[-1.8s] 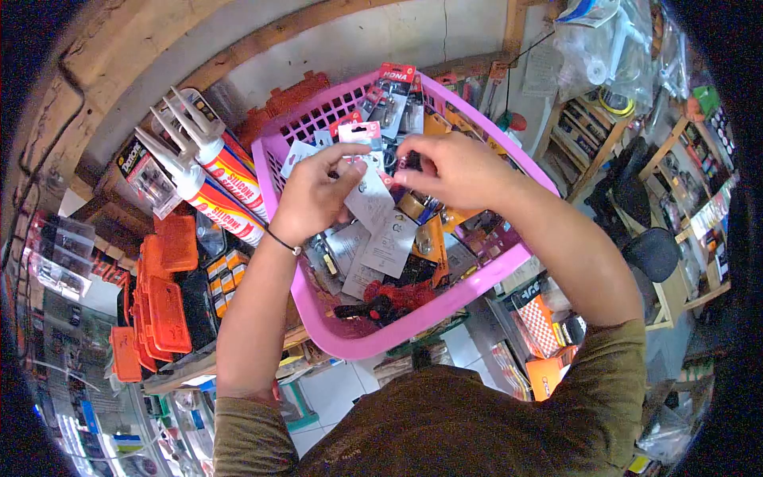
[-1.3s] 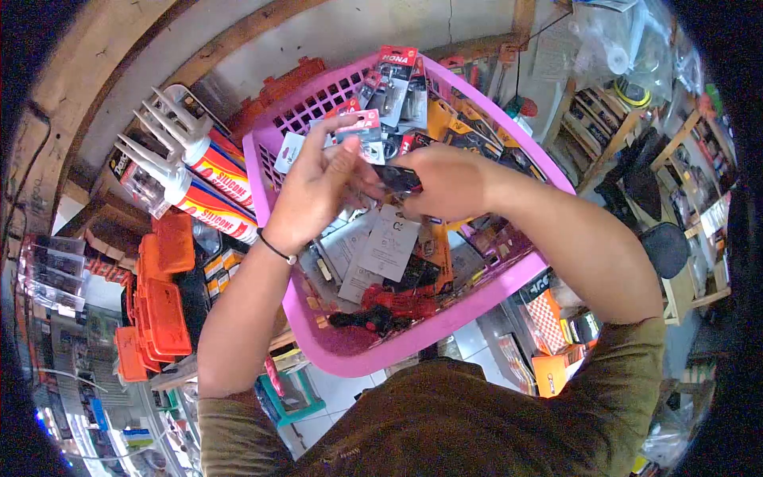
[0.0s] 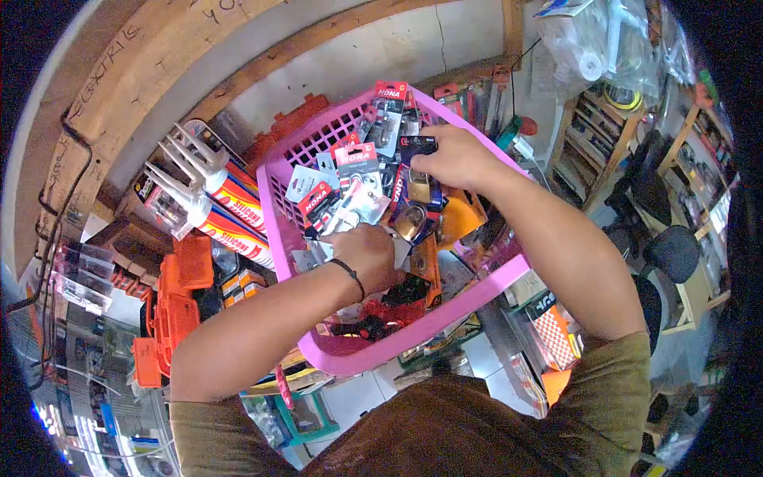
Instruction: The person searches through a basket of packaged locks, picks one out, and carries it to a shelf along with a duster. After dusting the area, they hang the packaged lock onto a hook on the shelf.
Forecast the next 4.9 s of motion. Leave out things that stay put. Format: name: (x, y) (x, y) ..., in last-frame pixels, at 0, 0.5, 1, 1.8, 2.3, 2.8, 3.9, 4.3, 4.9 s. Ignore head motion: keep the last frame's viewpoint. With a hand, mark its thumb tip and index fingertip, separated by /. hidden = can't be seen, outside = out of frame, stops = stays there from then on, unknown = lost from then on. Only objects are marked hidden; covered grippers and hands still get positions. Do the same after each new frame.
silver padlock in red HONA pack: hidden (398, 184) (398, 184) (398, 184) (398, 184) (401, 181) (357, 215) stops
brass padlock in dark pack: (418, 174) (426, 165) (419, 181) (402, 213) (428, 149) (436, 150) (407, 194) stops
brass padlock in dark pack: hidden (371, 229) (356, 211) (382, 183) (415, 134) (436, 133) (413, 216) stops
brass padlock in dark pack: (371, 270) (371, 270) (371, 270) (371, 270) (371, 270) (371, 270) (371, 270) (392, 248) (392, 248)
left hand: (401, 275)/(377, 244) (359, 239)/(352, 241) (337, 215)/(355, 208) (372, 178)/(375, 174) (439, 221)/(416, 219) (404, 200)/(394, 193) (358, 279)/(340, 253) (381, 274)/(378, 241) (318, 264)/(326, 248)
right hand: (418, 163)/(420, 149) (431, 149)/(431, 143) (414, 159)/(418, 157) (386, 172)/(398, 174) (431, 108)/(443, 111) (445, 109)/(456, 117) (431, 167)/(437, 162) (430, 171)/(438, 169) (428, 174)/(438, 172)

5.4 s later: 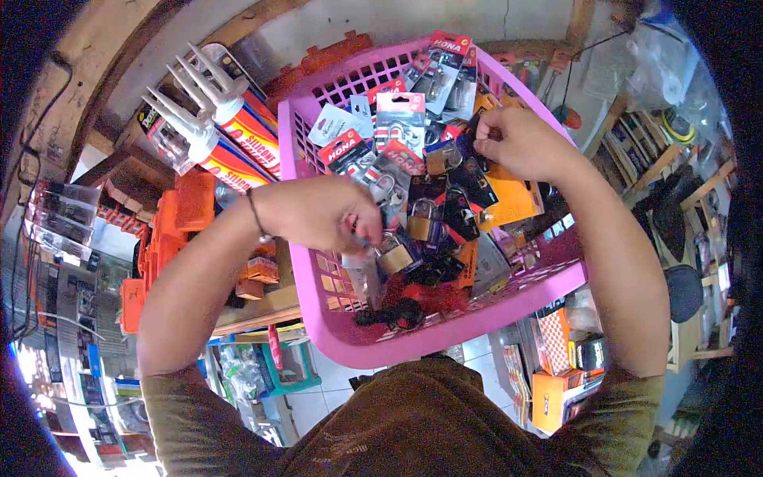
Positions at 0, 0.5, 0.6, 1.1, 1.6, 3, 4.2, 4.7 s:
silver padlock in red HONA pack: (392, 173) (392, 173) (392, 173) (392, 173) (359, 127) (269, 432) (259, 381) (273, 382)
brass padlock in dark pack: (392, 250) (380, 237) (380, 237) (380, 237) (380, 237) hidden hidden hidden
left hand: (353, 260)/(374, 241) (394, 192)/(371, 190) (379, 176)/(361, 179) (365, 174)/(358, 173) (339, 126)/(345, 127) (247, 419)/(268, 419) (256, 381)/(259, 380) (257, 373)/(272, 367)

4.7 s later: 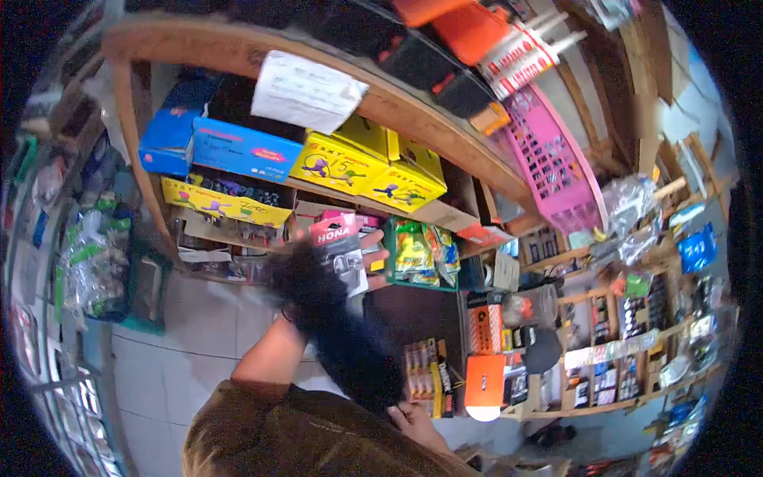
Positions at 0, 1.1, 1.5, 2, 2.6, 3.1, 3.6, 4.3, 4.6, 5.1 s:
silver padlock in red HONA pack: (340, 253) (330, 309) (307, 336) (292, 346) (287, 355) (291, 331) (293, 341) (257, 389) (254, 382) (237, 369)
dark feather duster: (337, 330) (301, 337) (332, 318) (336, 316) (278, 359) (289, 350) (303, 353) (310, 337) (273, 371) (267, 370)
left hand: (297, 229)/(362, 222) (268, 298)/(353, 265) (261, 309)/(318, 268) (231, 336)/(309, 295) (218, 349)/(303, 305) (238, 329)/(298, 294) (242, 345)/(302, 317) (204, 375)/(255, 358) (205, 399)/(246, 357) (184, 378)/(223, 336)
right hand: (394, 402)/(401, 414) (368, 392)/(376, 392) (369, 396)/(377, 398) (369, 398)/(376, 399) (366, 405)/(380, 404) (366, 412)/(375, 407) (373, 415)/(381, 413) (366, 413)/(375, 414) (357, 417)/(369, 416) (358, 411)/(369, 409)

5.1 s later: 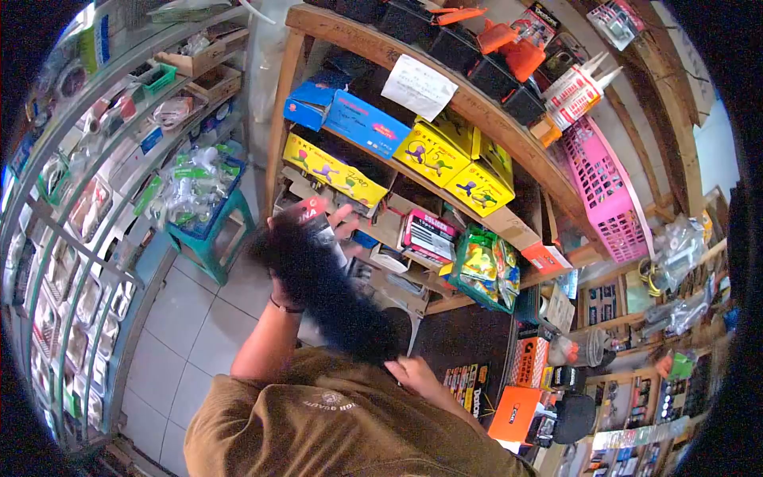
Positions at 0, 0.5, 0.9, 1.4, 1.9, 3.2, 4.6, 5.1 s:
silver padlock in red HONA pack: (320, 231) (320, 262) (314, 257) (307, 251) (299, 245) (337, 239) (363, 240) (345, 230)
dark feather duster: (325, 292) (356, 278) (355, 282) (344, 281) (350, 267) (374, 277) (392, 271) (386, 259)
left hand: (277, 214)/(324, 199) (297, 218)/(346, 205) (292, 221)/(350, 205) (282, 215)/(324, 198) (271, 207)/(326, 190) (320, 210)/(367, 203) (337, 203)/(380, 199) (316, 197)/(365, 188)
right hand: (391, 360)/(401, 368) (389, 365)/(401, 374) (397, 359)/(404, 368) (395, 351)/(405, 363) (393, 348)/(400, 360) (405, 362)/(411, 372) (405, 370)/(410, 379) (400, 352)/(404, 363)

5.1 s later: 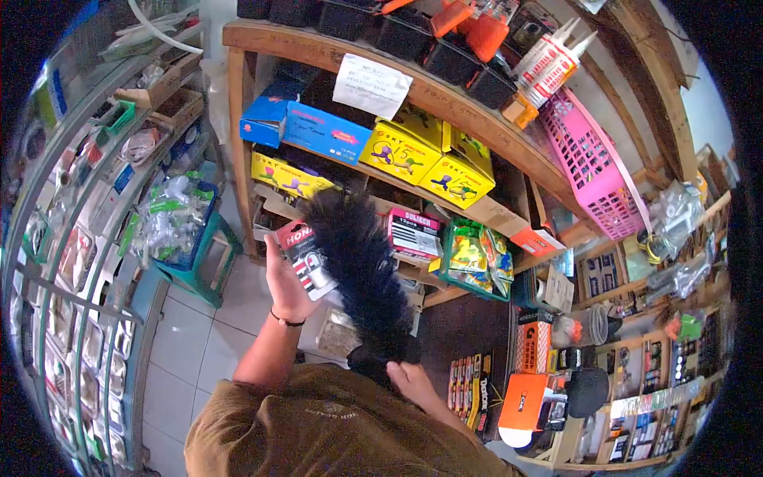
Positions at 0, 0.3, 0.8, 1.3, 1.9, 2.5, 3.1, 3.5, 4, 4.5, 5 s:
silver padlock in red HONA pack: (306, 260) (309, 244) (271, 271) (289, 252) (314, 253) (302, 263) (290, 274) (301, 271) (307, 285) (387, 379) (386, 423)
dark feather duster: (364, 272) (312, 300) (336, 283) (303, 309) (323, 295) (346, 298) (371, 294) (313, 344) (314, 346) (359, 392) (349, 433)
left hand: (270, 231)/(322, 211) (274, 231)/(303, 212) (241, 242)/(290, 218) (249, 239)/(294, 214) (260, 227)/(305, 206) (277, 237)/(325, 226) (251, 243)/(300, 229) (279, 236)/(328, 236) (265, 259)/(328, 246) (338, 358)/(405, 344) (361, 420)/(405, 392)
right hand: (390, 366)/(397, 374) (372, 376)/(387, 380) (381, 368)/(393, 374) (375, 367)/(387, 372) (374, 369)/(386, 377) (378, 386)/(387, 392) (375, 395)/(386, 408) (376, 410)/(386, 421) (385, 415)/(393, 418) (412, 461)/(416, 466) outside

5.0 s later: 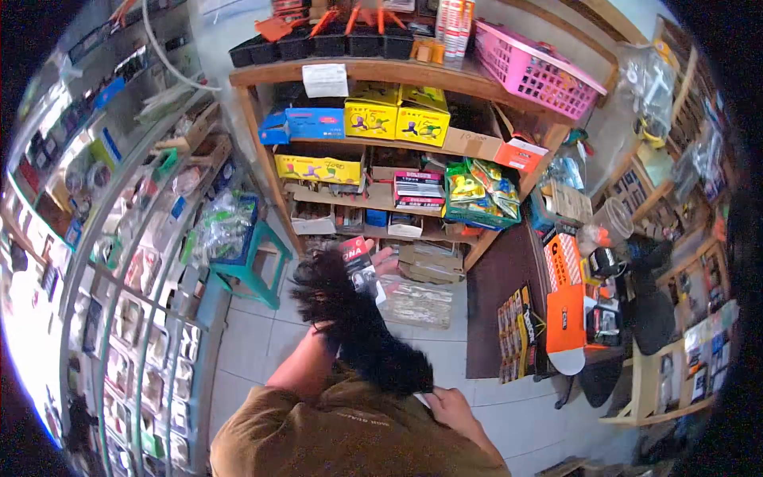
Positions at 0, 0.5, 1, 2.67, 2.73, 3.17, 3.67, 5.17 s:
silver padlock in red HONA pack: (360, 268) (351, 237) hidden (399, 166) (402, 160) (390, 145) (376, 129) (366, 137)
dark feather duster: (358, 326) (393, 289) (366, 249) (424, 196) (431, 194) (394, 188) (388, 193) (370, 197)
left hand: (331, 252)/(373, 242) (336, 218)/(342, 220) (321, 186)/(349, 179) (379, 148)/(408, 142) (376, 143)/(406, 137) (351, 127)/(377, 117) (352, 125)/(374, 115) (342, 131)/(369, 120)
right hand: (424, 394)/(432, 401) (416, 359)/(422, 378) (385, 315)/(393, 332) (460, 258)/(466, 276) (457, 257)/(462, 275) (436, 243)/(441, 262) (430, 245)/(436, 265) (419, 243)/(424, 261)

